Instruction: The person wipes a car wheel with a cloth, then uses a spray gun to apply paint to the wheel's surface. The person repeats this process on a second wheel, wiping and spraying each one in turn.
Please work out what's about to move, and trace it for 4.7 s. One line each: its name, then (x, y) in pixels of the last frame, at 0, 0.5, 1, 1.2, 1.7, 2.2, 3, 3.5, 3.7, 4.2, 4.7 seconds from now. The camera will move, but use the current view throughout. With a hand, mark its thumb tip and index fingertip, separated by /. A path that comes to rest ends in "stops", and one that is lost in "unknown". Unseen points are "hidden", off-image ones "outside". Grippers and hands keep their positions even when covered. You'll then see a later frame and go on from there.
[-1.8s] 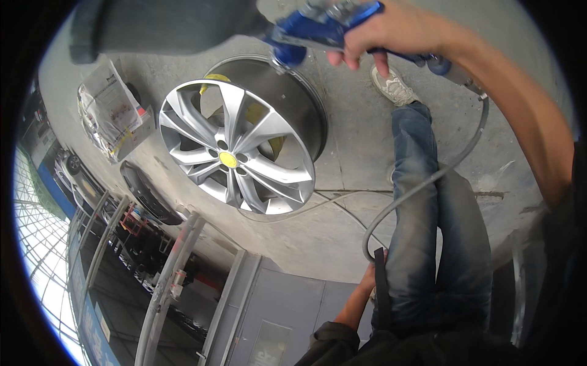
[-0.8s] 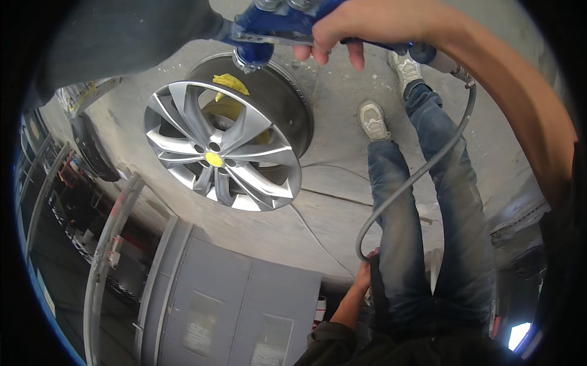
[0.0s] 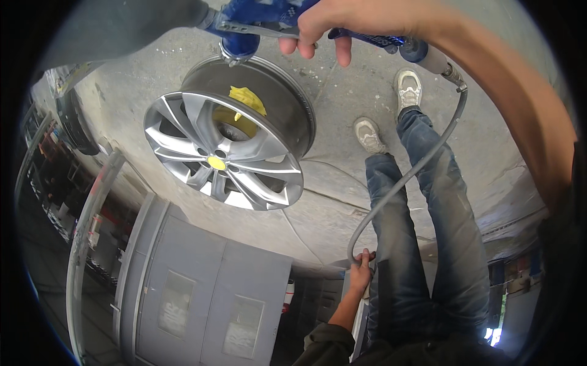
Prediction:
blue spray gun with gray cup: (240, 18) (280, 63) (230, 31) (207, 30) (170, 31) (93, 59) (100, 162) (224, 239) (157, 212) (122, 191) (161, 200)
gray air hose: (385, 199) (408, 201) (409, 166) (407, 159) (420, 142) (415, 88) (459, 176) (442, 228) (423, 222) (415, 184) (408, 195)
beige wiping cloth: hidden hidden hidden hidden hidden hidden (460, 246) (430, 256) (424, 257) (447, 266) (447, 264)
left hand: (365, 250)/(372, 255) (373, 246)/(382, 254) (367, 210)/(381, 224) (366, 209)/(380, 223) (385, 202)/(404, 214) (427, 190)/(450, 195) (429, 233)/(445, 233) (407, 249)/(420, 249) (399, 249)/(414, 249) (417, 254)/(434, 253) (423, 255)/(439, 250)
right hand: (301, 48)/(295, 49) (333, 71)/(326, 73) (275, 18)/(270, 26) (242, 14)/(245, 22) (188, 1)/(196, 13) (102, 48)/(109, 51) (114, 186)/(126, 160) (246, 267)/(250, 250) (185, 242)/(188, 219) (136, 201)/(141, 190) (170, 205)/(174, 202)

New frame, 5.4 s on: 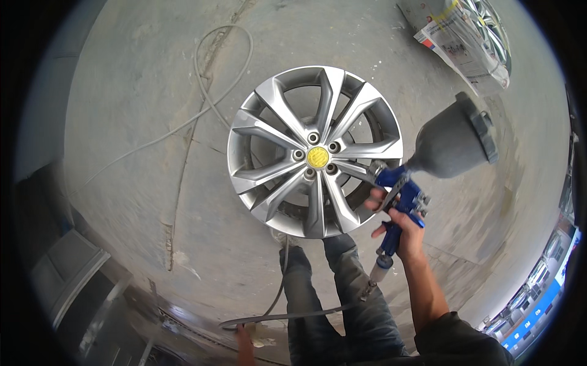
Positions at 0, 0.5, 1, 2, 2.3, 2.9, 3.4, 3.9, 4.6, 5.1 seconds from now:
blue spray gun with gray cup: (400, 180) (362, 260) (357, 282) (415, 265) (418, 266) (381, 268) (410, 261) (400, 231) (258, 135) (285, 169)
gray air hose: (280, 317) (265, 310) (256, 313) (290, 324) (300, 329) (267, 334) (290, 299) (213, 299) (151, 262) (154, 249)
beige wiping cloth: (260, 337) hidden hidden (255, 351) (260, 353) (311, 356) (226, 349) (167, 332) (116, 287) (115, 280)
left hand: (235, 320)/(243, 322) (203, 310)/(203, 310) (216, 332)/(214, 325) (247, 340)/(248, 341) (256, 334)/(255, 329) (329, 342)/(328, 324) (224, 322)/(222, 319) (172, 313)/(166, 311) (119, 268)/(117, 268) (120, 263)/(118, 263)
right hand: (393, 210)/(384, 189) (346, 279)/(344, 265) (347, 297)/(351, 278) (410, 285)/(402, 271) (406, 288)/(402, 272) (368, 290)/(361, 277) (381, 277)/(374, 263) (377, 253)/(374, 239) (232, 153)/(239, 145) (252, 179)/(260, 173)

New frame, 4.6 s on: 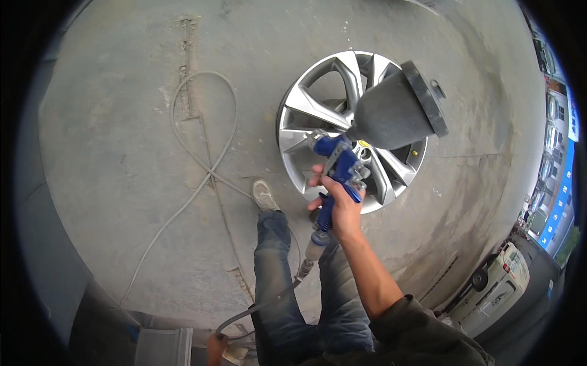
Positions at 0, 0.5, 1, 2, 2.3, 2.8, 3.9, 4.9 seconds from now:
blue spray gun with gray cup: (341, 150) (374, 166) (337, 178) (366, 155) (335, 160) (422, 188) (389, 213) (400, 214)
gray air hose: (249, 311) (248, 298) (283, 313) (276, 308) (280, 316) (315, 305) (334, 307) (356, 300)
beige wiping cloth: (236, 354) (235, 350) (240, 349) (236, 344) (239, 342) (272, 344) (303, 350) (322, 346)
left hand: (226, 337)/(224, 338) (228, 333)/(225, 334) (240, 326)/(234, 326) (232, 324)/(227, 324) (236, 323)/(233, 321) (266, 324)/(261, 324) (297, 331)/(292, 331) (323, 326)/(317, 324)
right hand: (329, 178)/(325, 167) (352, 188)/(351, 180) (332, 204)/(327, 192) (356, 181)/(350, 173) (335, 189)/(325, 181) (413, 212)/(408, 198) (384, 234)/(379, 228) (397, 237)/(392, 227)

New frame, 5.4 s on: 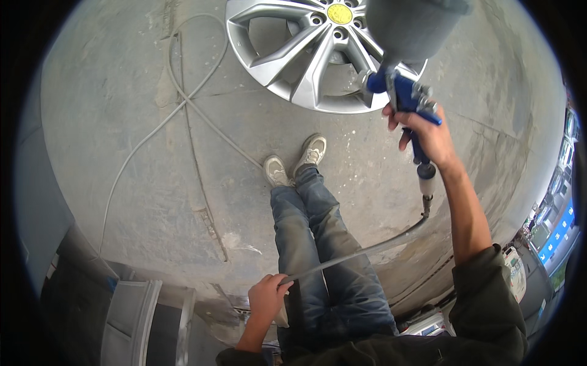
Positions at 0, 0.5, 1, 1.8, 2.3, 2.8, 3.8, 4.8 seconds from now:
blue spray gun with gray cup: (392, 82) (387, 152) (402, 120) (457, 146) (442, 136) (493, 124) (490, 74) (477, 17)
gray air hose: (349, 256) (346, 277) (299, 263) (328, 267) (347, 278) (369, 242) (374, 239) (403, 212)
beige wiping cloth: (281, 317) (260, 313) (242, 310) (277, 313) (292, 319) (318, 312) (323, 297) hidden
left hand: (292, 283)/(285, 278) (289, 288)/(284, 282) (240, 278)/(235, 274) (276, 287)/(272, 284) (293, 288)/(288, 283) (325, 276)/(314, 277) (324, 267)/(313, 270) (337, 232)/(326, 235)
right hand: (401, 117)/(390, 109) (393, 181)/(382, 168) (390, 148)/(388, 132) (445, 170)/(440, 161) (441, 165)/(433, 155) (487, 145)/(481, 136) (494, 95)/(485, 89) (485, 35)/(475, 29)

